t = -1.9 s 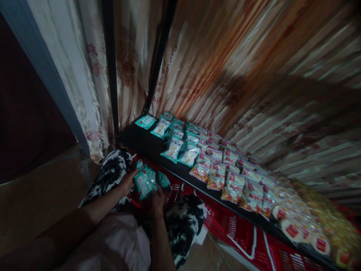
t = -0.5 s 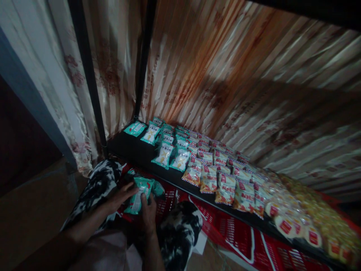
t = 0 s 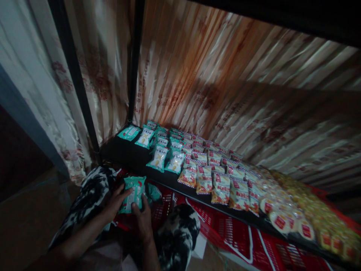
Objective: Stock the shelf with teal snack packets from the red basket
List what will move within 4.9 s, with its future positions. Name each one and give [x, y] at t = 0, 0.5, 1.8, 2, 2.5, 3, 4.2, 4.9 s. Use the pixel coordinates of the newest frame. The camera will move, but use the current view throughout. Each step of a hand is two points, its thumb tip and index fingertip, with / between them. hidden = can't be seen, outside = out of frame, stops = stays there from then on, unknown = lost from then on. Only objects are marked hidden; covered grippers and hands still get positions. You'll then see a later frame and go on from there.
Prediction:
teal snack packet: [133, 194] [130, 195] [126, 192] [125, 191] [124, 190] [124, 190] [128, 191] [124, 195]
left hand: [132, 190]/[129, 184] [130, 188]/[126, 184] [124, 185]/[123, 181] [122, 184]/[123, 181] [120, 183]/[123, 181] [119, 183]/[121, 182] unknown
right hand: [134, 204]/[140, 193] [130, 208]/[137, 194] [129, 205]/[135, 192] [128, 205]/[134, 192] [128, 204]/[134, 191] [129, 204]/[133, 192] [119, 215]/[121, 197] [130, 207]/[130, 197]

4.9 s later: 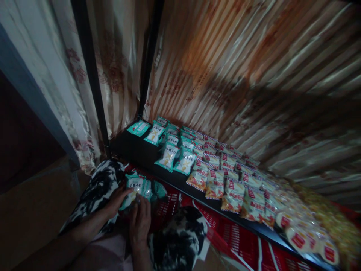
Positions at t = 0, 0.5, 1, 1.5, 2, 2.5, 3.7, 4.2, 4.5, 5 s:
teal snack packet: [132, 192] [138, 199] [142, 195] [142, 194] [140, 193] [141, 180] [142, 160] [147, 151] [148, 149] [148, 147]
left hand: [134, 188]/[134, 186] [138, 195]/[141, 190] [140, 193]/[139, 189] [139, 190]/[134, 187] [137, 188]/[134, 187] [136, 179]/[134, 175] [137, 160]/[136, 156] [142, 152]/[141, 148] [142, 153]/[141, 146] [143, 150]/[141, 144]
right hand: [138, 205]/[138, 195] [142, 202]/[146, 195] [146, 201]/[151, 195] [147, 202]/[151, 193] [144, 203]/[148, 194] [144, 191]/[148, 183] [144, 171]/[150, 165] [145, 164]/[153, 158] [145, 163]/[153, 156] [146, 159]/[152, 153]

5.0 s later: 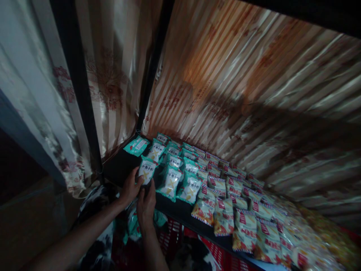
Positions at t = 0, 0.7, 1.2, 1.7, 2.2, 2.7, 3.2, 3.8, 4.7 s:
teal snack packet: [147, 172] [152, 163] [153, 159] [154, 159] [155, 159] [155, 160] [157, 160] [157, 161] [158, 164]
left hand: [141, 176]/[139, 168] [147, 168]/[145, 159] [149, 165]/[147, 156] [150, 164]/[148, 155] [153, 162]/[150, 153] [152, 159]/[151, 152] [154, 160]/[152, 153] [154, 161]/[153, 154] [156, 161]/[155, 154]
right hand: [145, 189]/[151, 180] [148, 180]/[156, 171] [150, 177]/[157, 166] [150, 177]/[158, 167] [150, 177]/[159, 167] [152, 177]/[160, 166] [152, 177]/[161, 166] [153, 176]/[162, 167] [167, 181]/[176, 172]

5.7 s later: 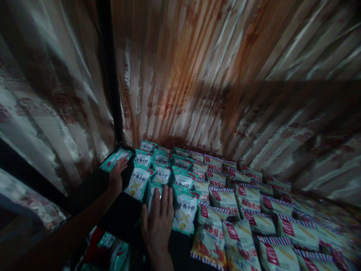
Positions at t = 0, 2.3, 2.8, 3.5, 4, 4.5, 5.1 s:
right hand: [146, 205]/[156, 190] [147, 206]/[157, 191] [148, 206]/[158, 190] [146, 207]/[157, 192] [164, 216]/[170, 201] [181, 221]/[185, 206] [183, 225]/[187, 208]

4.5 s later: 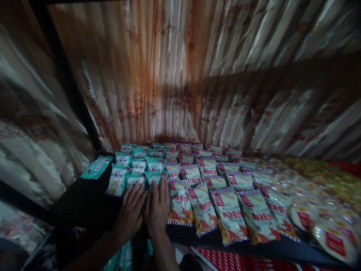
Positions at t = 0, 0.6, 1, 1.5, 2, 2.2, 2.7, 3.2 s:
left hand: [140, 207]/[150, 192] [140, 206]/[148, 191] [140, 203]/[144, 188] [138, 202]/[142, 187] [136, 197]/[139, 181] [137, 196]/[138, 181] [141, 198]/[143, 183] [141, 202]/[145, 187]
right hand: [151, 195]/[154, 183] [153, 197]/[155, 184] [153, 197]/[155, 183] [152, 197]/[154, 183] [151, 195]/[154, 182] [152, 195]/[154, 182] [155, 198]/[157, 184] [169, 203]/[169, 190]

